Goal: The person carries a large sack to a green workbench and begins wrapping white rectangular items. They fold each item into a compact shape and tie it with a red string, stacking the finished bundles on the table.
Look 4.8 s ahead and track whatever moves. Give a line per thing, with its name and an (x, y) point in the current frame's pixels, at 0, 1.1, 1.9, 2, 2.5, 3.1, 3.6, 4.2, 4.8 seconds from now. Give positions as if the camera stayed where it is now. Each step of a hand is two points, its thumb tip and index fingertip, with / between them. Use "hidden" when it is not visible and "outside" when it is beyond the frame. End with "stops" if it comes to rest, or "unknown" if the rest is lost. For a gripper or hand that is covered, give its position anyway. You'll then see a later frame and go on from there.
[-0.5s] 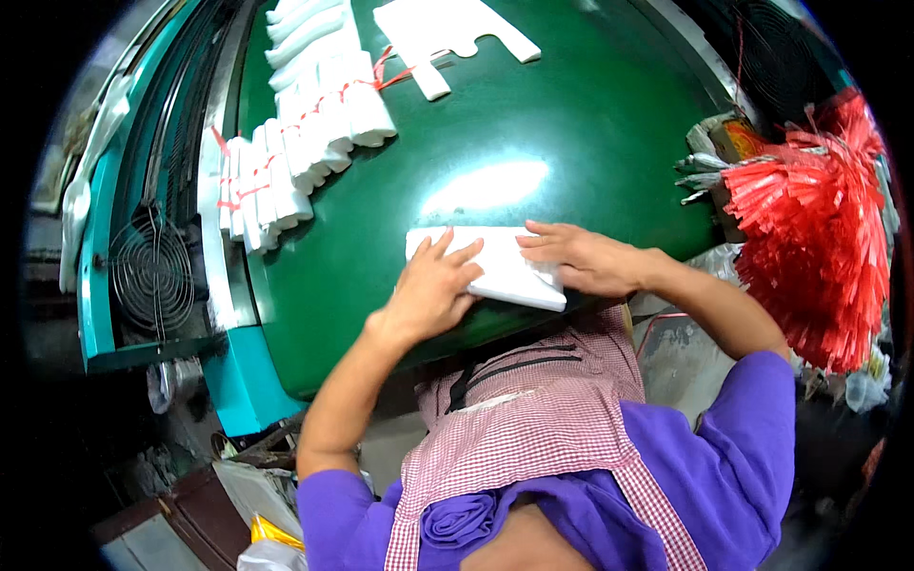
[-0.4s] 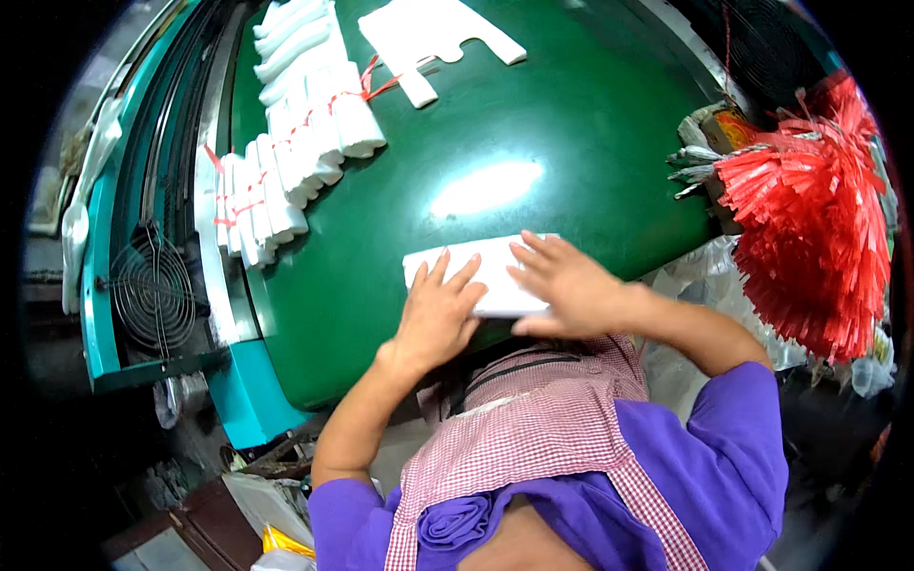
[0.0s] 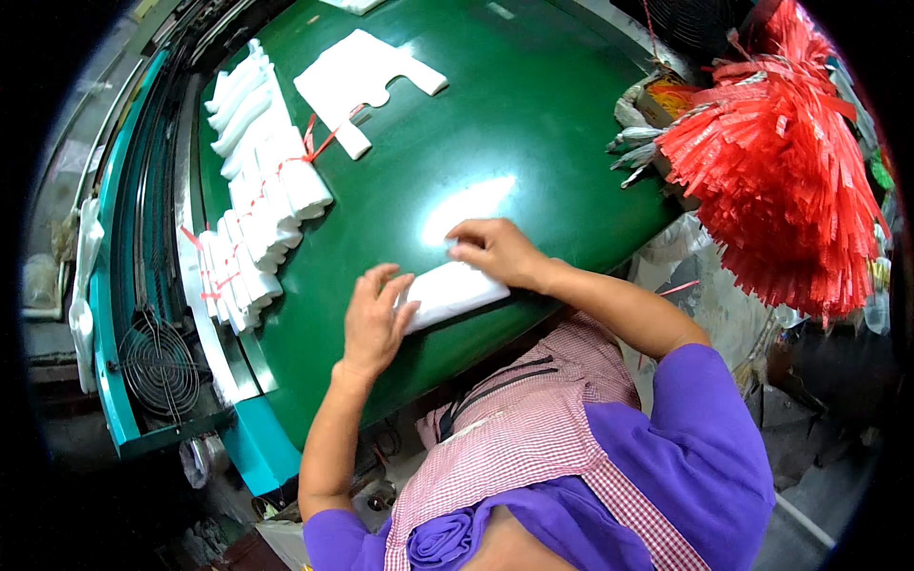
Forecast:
white plastic bag stack: (446, 293) (446, 313) (442, 314) (447, 307) (430, 312) (319, 152) (314, 142) stops
white plastic bag stack: (354, 74) (354, 74) (354, 74) (354, 74) (354, 74) (356, 77) (431, 204) (438, 192) (438, 237)
red plastic string: hidden (394, 280) (417, 311) (428, 320) (398, 303) (308, 139) (315, 131) stops
left hand: (415, 306)/(405, 283) (414, 312)/(415, 292) (407, 310)/(402, 311) (433, 334)/(426, 333) (361, 276)/(358, 282) (344, 187)/(333, 170) (452, 352)/(437, 298) (408, 338)/(415, 299) (423, 368)/(425, 345)
right hand: (458, 243)/(460, 233) (420, 324)/(421, 330) (417, 287)/(407, 298) (416, 309)/(402, 307) (446, 325)/(424, 311) (380, 90)/(385, 86) (440, 228)/(420, 206) (548, 321)/(507, 267) (550, 306)/(525, 297)

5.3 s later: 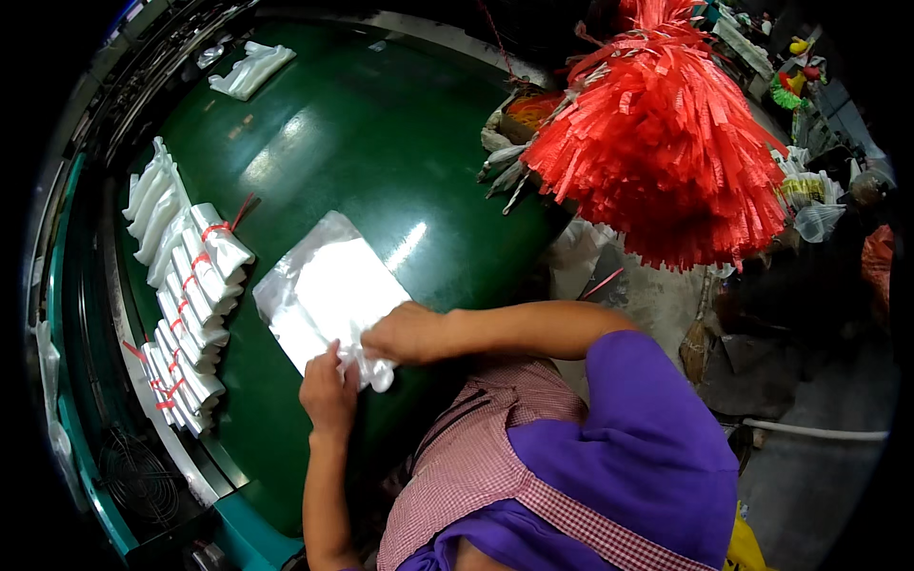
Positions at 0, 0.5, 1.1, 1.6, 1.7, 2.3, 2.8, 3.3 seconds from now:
white plastic bag stack: (333, 297) (326, 301) (334, 316) (360, 347) (358, 350) (373, 342) (384, 395) (324, 382)
red plastic string: hidden hidden hidden hidden hidden hidden (581, 37) (362, 404)
left hand: (350, 368)/(346, 350) (336, 338)/(334, 350) (347, 380)/(346, 358) (347, 367)/(349, 350) (353, 376)/(354, 359) (344, 354)/(335, 340) (373, 389)/(364, 379) (320, 382)/(314, 366)
right hand: (377, 356)/(381, 349) (376, 363)/(351, 325) (386, 302)/(370, 298) (406, 331)/(376, 339) (413, 334)/(381, 341) (370, 304)/(367, 293) (535, 38)/(527, 47) (419, 421)/(416, 409)

